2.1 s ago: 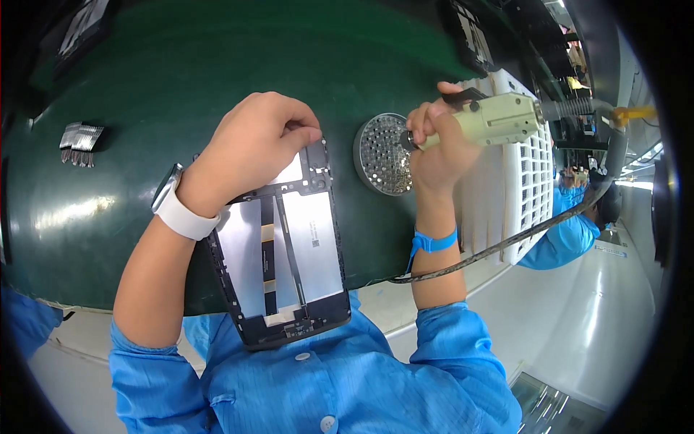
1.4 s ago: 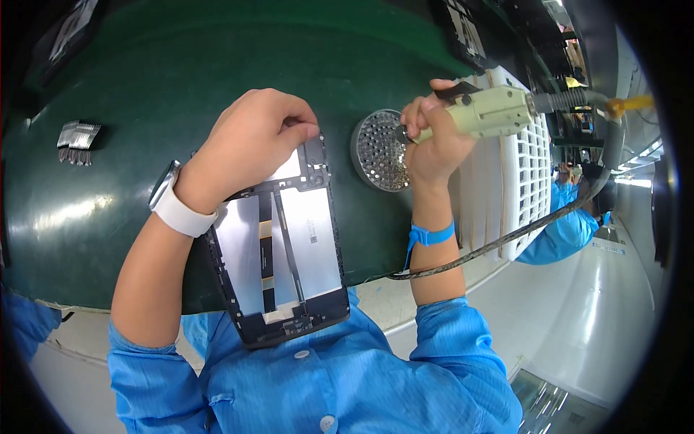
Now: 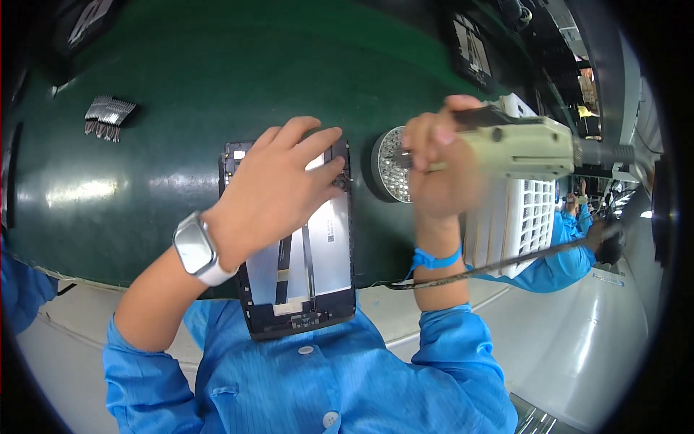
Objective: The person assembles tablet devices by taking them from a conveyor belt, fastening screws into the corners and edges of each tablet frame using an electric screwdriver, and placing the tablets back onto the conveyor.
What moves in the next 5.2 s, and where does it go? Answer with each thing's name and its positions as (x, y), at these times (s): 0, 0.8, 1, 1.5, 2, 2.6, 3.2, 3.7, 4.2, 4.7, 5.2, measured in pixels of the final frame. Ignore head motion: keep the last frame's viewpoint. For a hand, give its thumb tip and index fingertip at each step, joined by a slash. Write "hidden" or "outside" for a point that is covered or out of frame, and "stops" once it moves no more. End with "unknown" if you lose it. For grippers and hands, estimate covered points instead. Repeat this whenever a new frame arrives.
pale green electric screwdriver: (507, 150) (506, 148) (495, 145) (485, 142) (509, 166) (488, 163) (488, 174) (492, 160) (485, 165) (482, 161) (480, 162)
black tablet frame with silver panel: (291, 239) (281, 221) (313, 109) outside outside stops
black tablet frame with silver panel: (473, 49) (473, 49) (473, 49) (473, 49) (473, 49) (447, 13) (302, 120) (292, 152) stops
left hand: (327, 190)/(337, 166) (318, 323)/(332, 308) (283, 197)/(303, 174) (245, 9)/outside (319, 42)/(331, 22) (438, 41)/(428, 26) (221, 193)/(217, 165) (140, 107)/(138, 93) (132, 122)/(130, 108) (145, 105)/(137, 101) (161, 107)/(155, 100)
right hand: (440, 131)/(449, 95) (441, 133)/(453, 111) (433, 134)/(446, 112) (426, 130)/(440, 111) (449, 142)/(466, 118) (442, 148)/(460, 124) (432, 153)/(453, 128) (444, 148)/(460, 121) (435, 148)/(454, 128) (429, 147)/(455, 125) (427, 150)/(457, 125)

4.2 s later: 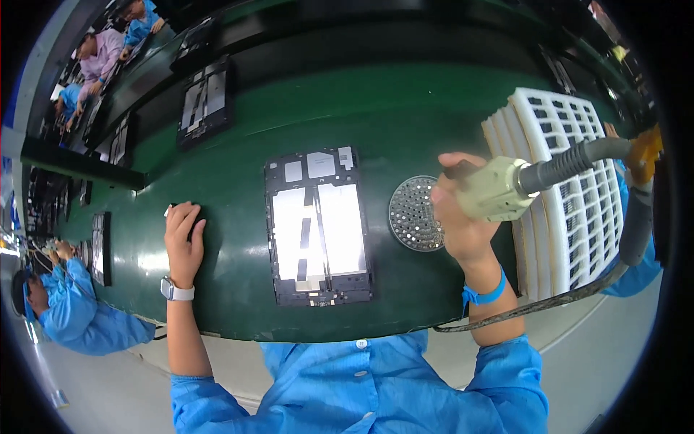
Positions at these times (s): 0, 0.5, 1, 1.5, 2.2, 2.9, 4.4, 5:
pale green electric screwdriver: (493, 190) (491, 185) (489, 188) (502, 187) (506, 186) (504, 168) (410, 146) (464, 140)
black tablet frame with silver panel: (318, 227) (318, 227) (318, 227) (318, 227) (318, 231) (336, 274) (336, 287) (333, 290)
left hand: (202, 218)/(198, 209) (207, 206)/(200, 205) (217, 209)/(211, 205) (180, 185)/(179, 179) (350, 147)/(342, 141) (357, 187)/(350, 185) (351, 203)/(346, 201) (349, 204)/(344, 199)
right hand: (435, 191)/(447, 164) (431, 191)/(450, 160) (429, 195)/(450, 160) (439, 191)/(453, 165) (438, 188)/(455, 159) (437, 176)/(445, 142) (359, 169)/(355, 140) (413, 150)/(414, 129)

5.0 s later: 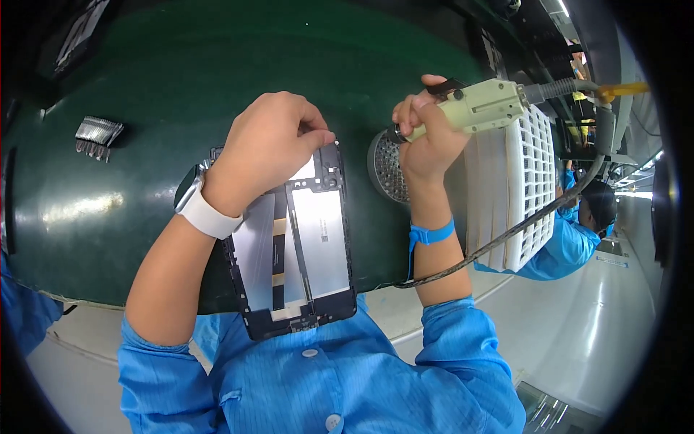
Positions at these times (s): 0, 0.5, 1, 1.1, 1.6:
pale green electric screwdriver: (477, 109) (481, 110) (457, 119) stops
right hand: (421, 99)/(427, 79) (425, 100)/(428, 79) (361, 126)/(368, 87) (360, 127)/(367, 90) (373, 132)/(378, 97)

